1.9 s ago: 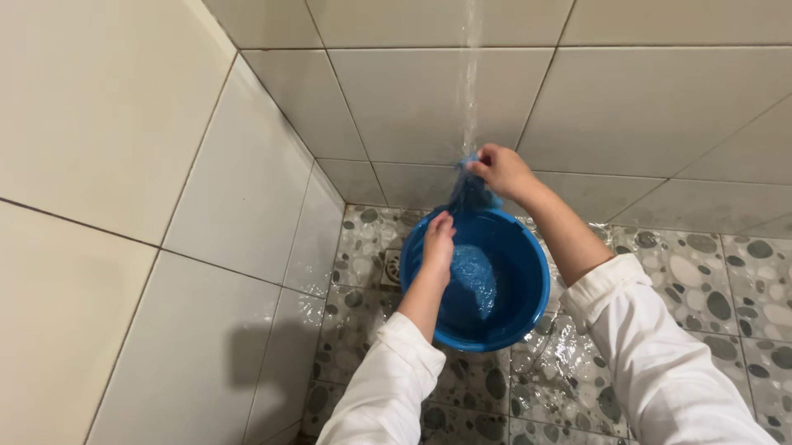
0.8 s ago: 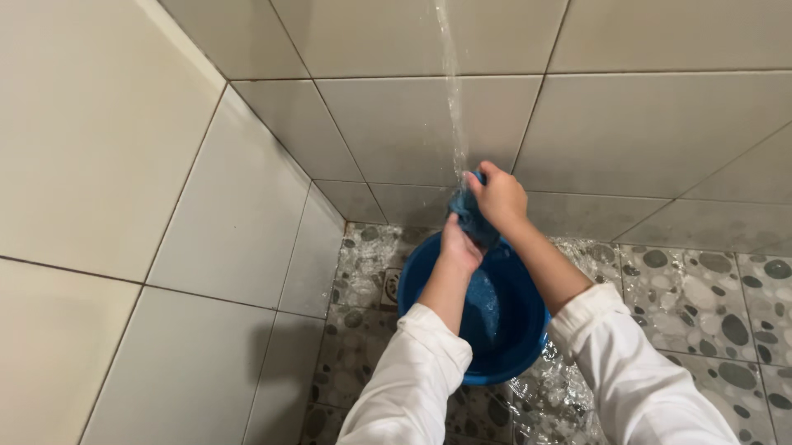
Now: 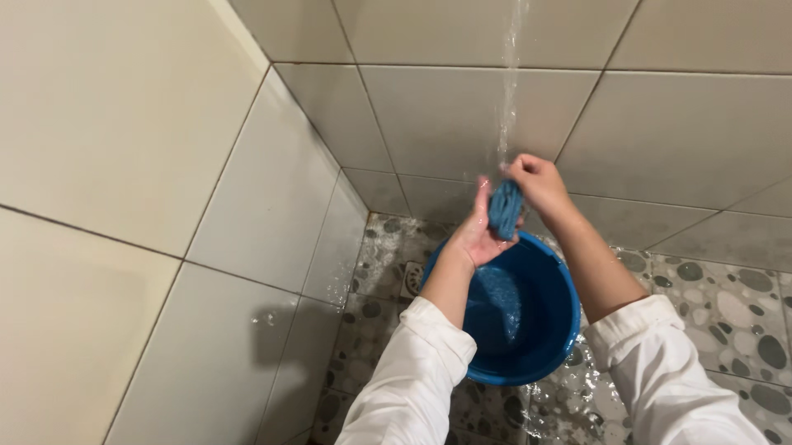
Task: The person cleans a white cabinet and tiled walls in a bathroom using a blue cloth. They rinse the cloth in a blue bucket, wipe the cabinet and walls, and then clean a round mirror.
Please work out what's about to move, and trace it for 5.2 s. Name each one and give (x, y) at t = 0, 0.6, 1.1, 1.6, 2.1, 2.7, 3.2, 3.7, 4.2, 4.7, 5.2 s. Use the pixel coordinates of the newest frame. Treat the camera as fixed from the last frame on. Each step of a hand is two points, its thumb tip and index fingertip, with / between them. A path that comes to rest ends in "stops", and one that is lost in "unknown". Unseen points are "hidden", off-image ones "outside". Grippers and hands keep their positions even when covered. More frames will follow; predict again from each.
blue cloth: (504, 209) (518, 224) (515, 256) (405, 253) (360, 243) (360, 241) (370, 251) (392, 265) (458, 276) (465, 277) hidden
blue plastic bucket: (502, 308) (502, 308) (502, 308) (516, 258) (496, 314) (493, 333) (496, 239) (495, 238) (446, 258) stops
left hand: (481, 185)/(511, 208) (508, 227)/(521, 231) (526, 265)/(519, 268) (419, 249)/(421, 265) (373, 234)/(378, 247) (374, 233)/(380, 248) (382, 245)/(387, 258) (398, 254)/(406, 266) (450, 268)/(464, 267) (462, 292)/(467, 287) (461, 338)/(463, 347)
right hand: (505, 168)/(510, 178) (512, 206)/(488, 208) (486, 223)/(483, 233) (549, 331)/(537, 320) (519, 280)/(507, 278) (540, 279)/(525, 280) (519, 316)/(502, 303) (515, 314)/(497, 297) (464, 254)/(450, 250) (448, 254)/(427, 242) (413, 315)/(418, 323)

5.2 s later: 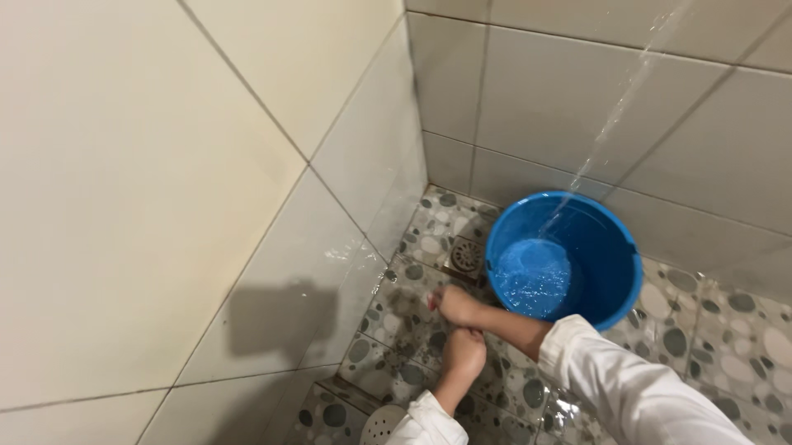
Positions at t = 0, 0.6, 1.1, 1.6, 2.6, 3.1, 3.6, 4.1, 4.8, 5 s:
blue cloth: hidden hidden (676, 376) outside outside hidden hidden hidden hidden hidden
left hand: (476, 328)/(475, 337) (504, 359)/(494, 370) (500, 286)/(500, 284) (746, 203)/(706, 188) outside unknown
right hand: (428, 297)/(432, 306) (469, 304)/(472, 322) (653, 321)/(657, 325) (710, 286)/(702, 287) outside unknown

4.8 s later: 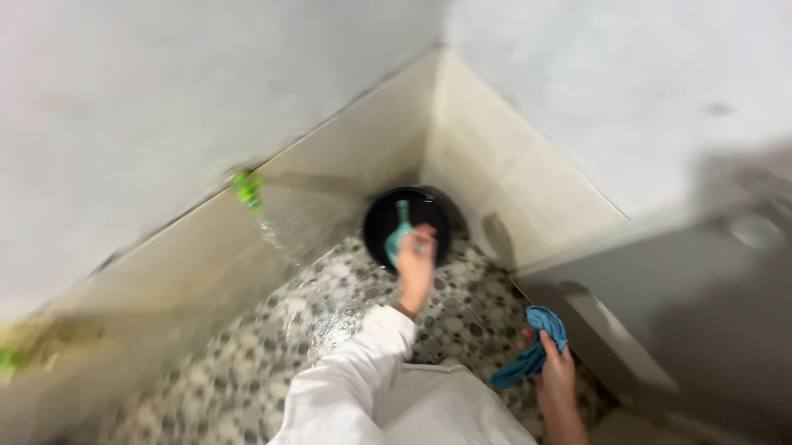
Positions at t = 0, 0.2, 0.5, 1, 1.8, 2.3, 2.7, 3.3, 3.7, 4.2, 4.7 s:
blue cloth: (537, 342) (503, 294) (503, 293) (502, 376) (470, 266) (448, 239) (427, 254) (398, 289) (489, 214) (464, 231) (448, 191)
black bucket: (408, 230) (408, 230) (408, 230) (408, 230) (408, 230) (406, 245) (386, 265) (358, 295) stops
teal water dipper: (398, 240) (398, 240) (398, 240) (398, 240) (398, 240) (405, 254) (382, 278) (344, 304) (344, 304) hidden hidden
left hand: (429, 239)/(427, 237) (268, 194)/(245, 197) (295, 197)/(279, 186) (425, 309)/(419, 292) (394, 255)/(390, 251) (370, 272)/(372, 278) (343, 295)/(346, 296) (319, 328)/(306, 330) (405, 260)/(400, 252) (416, 251)/(417, 245) (410, 249)/(414, 244)
right hand: (544, 330)/(538, 322) (505, 287)/(499, 281) (504, 283)/(497, 282) (499, 349)/(506, 347) (465, 259)/(471, 255) (438, 228)/(443, 223) (417, 248)/(423, 241) (385, 279)/(390, 279) (498, 226)/(502, 219) (449, 245)/(445, 224) (453, 201)/(436, 187)

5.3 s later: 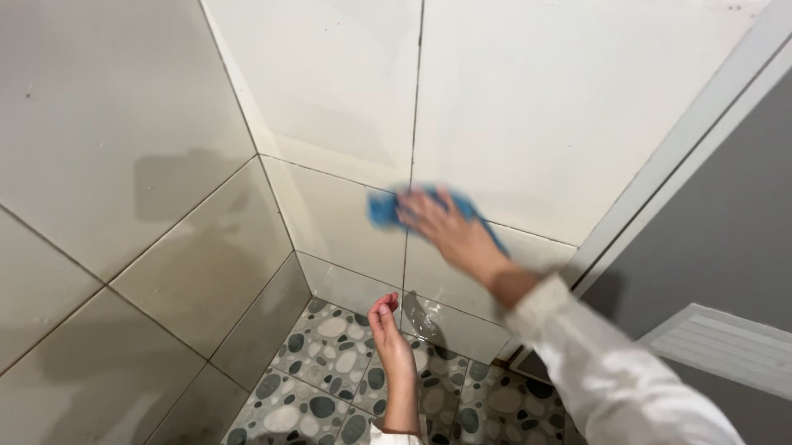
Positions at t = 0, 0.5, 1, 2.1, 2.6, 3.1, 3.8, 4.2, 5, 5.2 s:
blue cloth: (423, 209) (562, 111) (602, 72) (409, 220) (331, 127) (368, 11) (345, 53) (364, 241) (424, 233) (525, 105)
left hand: (381, 309)/(390, 298) (382, 311)/(393, 303) (355, 316)/(367, 307) (388, 312)/(406, 301) (350, 328)/(364, 317) (347, 338)/(361, 327) (349, 327)/(364, 315) (345, 320)/(362, 308) (367, 306)/(386, 293) (375, 297)/(395, 286)
right hand: (443, 224)/(398, 210) (523, 161)/(528, 122) (553, 121)/(570, 80) (426, 245)/(406, 222) (350, 162)/(323, 127) (355, 13)/outside (344, 35)/(364, 42) (376, 260)/(361, 241) (442, 252)/(429, 231) (481, 144)/(491, 112)

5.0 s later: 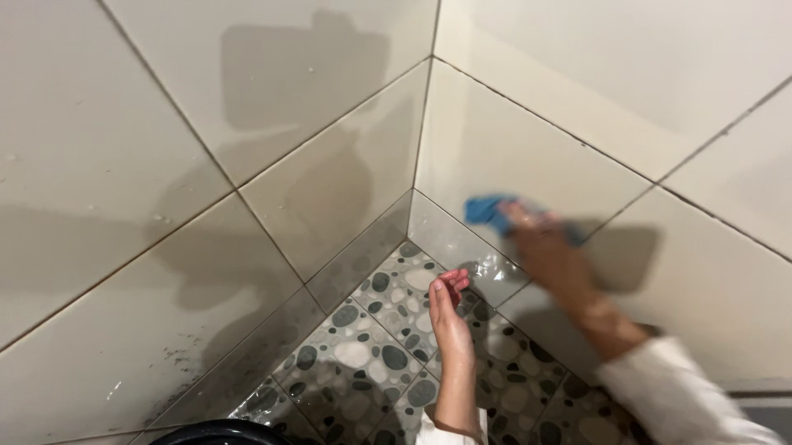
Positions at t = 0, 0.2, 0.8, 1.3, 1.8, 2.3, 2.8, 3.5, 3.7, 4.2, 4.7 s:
blue cloth: (507, 214) (719, 84) (617, 211) (533, 293) (549, 256) outside (561, 325) (561, 303) (539, 266) (469, 211) (544, 296)
left hand: (436, 283)/(456, 272) (446, 276)/(468, 267) (449, 273)/(472, 264) (431, 272)/(454, 263) (426, 265)/(451, 256) (415, 267)/(440, 257) (404, 279)/(426, 264) (398, 275)/(422, 256) (398, 281)/(422, 263) (418, 273)/(444, 257) (401, 271)/(425, 254)
right hand: (523, 239)/(514, 213) (634, 127)/(660, 87) (632, 231)/(632, 202) (555, 301)/(526, 282) (537, 276)/(553, 274) (662, 265)/(673, 246) (583, 350)/(550, 324) (574, 326)/(550, 301) (543, 280)/(523, 259) (474, 238)/(461, 209) (561, 311)/(535, 289)

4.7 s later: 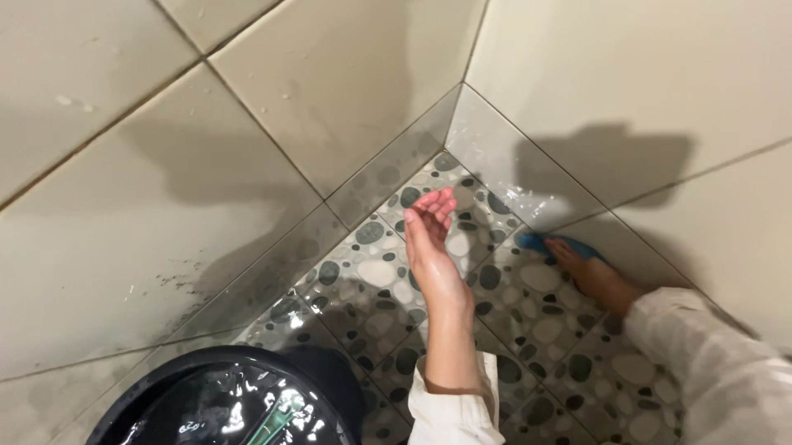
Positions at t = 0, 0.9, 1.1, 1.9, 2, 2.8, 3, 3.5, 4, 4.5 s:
blue cloth: (553, 245) (583, 287) (566, 278) (506, 295) (486, 252) outside (352, 83) outside (429, 104) outside
left hand: (404, 212)/(434, 194) (399, 225)/(429, 202) (412, 215)/(444, 194) (412, 199)/(435, 187) (415, 204)/(431, 191) (421, 178)/(425, 168) (421, 156)/(424, 145) (432, 149)/(443, 135) (432, 156)/(446, 137) (420, 172)/(436, 150)
right hand: (570, 261)/(545, 237) (610, 312)/(587, 287) (594, 301)/(562, 284) (509, 275)/(502, 280) (498, 236)/(487, 243) outside (356, 100)/(340, 70) outside (442, 102)/(417, 98) outside

